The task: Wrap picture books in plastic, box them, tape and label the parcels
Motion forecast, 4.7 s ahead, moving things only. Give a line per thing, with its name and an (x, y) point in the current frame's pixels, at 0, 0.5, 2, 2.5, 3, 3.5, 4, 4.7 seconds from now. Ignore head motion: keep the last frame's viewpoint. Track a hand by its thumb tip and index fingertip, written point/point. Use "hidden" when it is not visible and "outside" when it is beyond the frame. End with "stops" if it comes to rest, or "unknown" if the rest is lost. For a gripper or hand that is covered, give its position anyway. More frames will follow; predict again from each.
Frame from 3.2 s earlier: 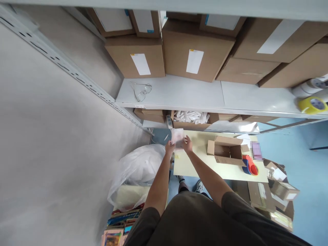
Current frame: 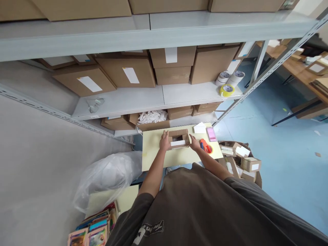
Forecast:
small cardboard box: (178, 139) (179, 141) (181, 144) (180, 146) (181, 148) (182, 148) stops
orange and blue tape dispenser: (206, 146) (206, 146) (198, 141) (186, 145) (185, 145) (185, 144) (191, 144) (189, 144)
left hand: (170, 143)/(169, 132) (170, 142)/(168, 139) (175, 143)/(171, 140) (177, 141)/(177, 142) (179, 141)/(180, 141) (175, 140)/(176, 142) (164, 142)/(166, 143) (171, 143)/(170, 143)
right hand: (188, 143)/(189, 135) (187, 143)/(187, 138) (197, 146)/(199, 144) (187, 148)/(190, 147) (186, 149)/(189, 146) (186, 146)/(189, 145) (191, 146)/(196, 145) (187, 147)/(192, 144)

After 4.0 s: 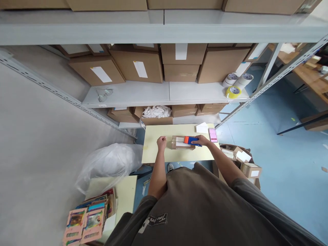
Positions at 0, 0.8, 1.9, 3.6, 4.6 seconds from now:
small cardboard box: (181, 143) (182, 142) (182, 140) (174, 141) (186, 140)
orange and blue tape dispenser: (192, 141) (189, 141) (195, 137) (177, 139) hidden
left hand: (165, 137)/(167, 138) (172, 139)/(171, 139) (172, 138)/(173, 141) (168, 136)/(168, 136) (178, 136)/(178, 138)
right hand: (191, 143)/(196, 142) (187, 143)/(192, 142) (194, 139)/(200, 139) (176, 139)/(181, 138) unknown

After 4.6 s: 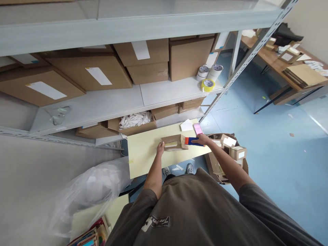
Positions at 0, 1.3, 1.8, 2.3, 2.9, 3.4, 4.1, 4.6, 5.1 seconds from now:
small cardboard box: (173, 143) (168, 143) (168, 143) (166, 134) (165, 138) (166, 141) stops
orange and blue tape dispenser: hidden (181, 143) (190, 144) stops
white shipping label: (187, 126) (187, 126) (187, 126) (187, 126) (187, 126) (185, 125) (184, 124) (179, 126) (179, 129)
left hand: (164, 141)/(164, 143) (161, 141)/(163, 142) (161, 141)/(164, 144) (167, 144)/(164, 142) (163, 145)/(157, 141) unknown

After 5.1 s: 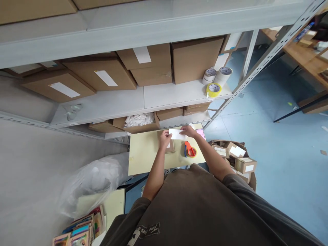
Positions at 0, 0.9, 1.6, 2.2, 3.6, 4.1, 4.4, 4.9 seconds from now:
white shipping label: (177, 135) (178, 133) (164, 138) (169, 142) (167, 141) (163, 141) stops
white shipping label: hidden hidden (176, 138) (182, 140) (182, 138) (181, 137) (186, 134) (186, 134)
left hand: (172, 133)/(170, 133) (179, 133)/(178, 133) (160, 136)/(160, 134) (177, 137)/(173, 138) (171, 135)/(169, 136) (161, 132)/(160, 133) (160, 133)/(159, 135) (157, 136)/(159, 136)
right hand: (179, 134)/(181, 133) (183, 133)/(183, 132) (174, 135)/(175, 136) (177, 137)/(179, 138) (178, 134)/(180, 135) (178, 131)/(176, 129) (169, 141)/(170, 142) (166, 142)/(169, 142)

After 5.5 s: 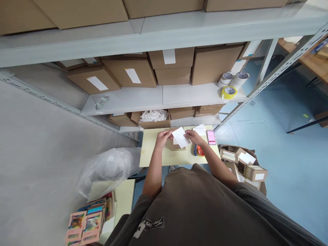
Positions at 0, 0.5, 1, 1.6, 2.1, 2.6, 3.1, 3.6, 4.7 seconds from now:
left hand: (172, 131)/(173, 133) (171, 133)/(172, 135) (174, 134)/(175, 135) (175, 135)/(175, 136) (180, 132)/(180, 133) (181, 132)/(181, 132) stops
right hand: (183, 135)/(186, 137) (183, 135)/(186, 137) (185, 134)/(185, 135) (186, 132)/(184, 133) (180, 133)/(178, 134) (181, 133)/(179, 135) stops

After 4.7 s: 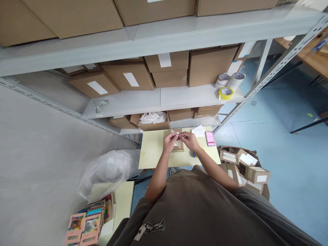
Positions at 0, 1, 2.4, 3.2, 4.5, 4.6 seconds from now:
white shipping label: (178, 135) (174, 127) (175, 127) (188, 130) (133, 135) (127, 139)
left hand: (179, 134)/(178, 136) (174, 133)/(170, 130) (176, 132)/(171, 130) (182, 133)/(182, 135) (130, 137)/(133, 139) (125, 140)/(128, 141)
right hand: (179, 136)/(177, 138) (182, 135)/(181, 137) (183, 134)/(183, 137) (184, 136)/(184, 138) (148, 123)/(154, 123) (143, 120)/(148, 120)

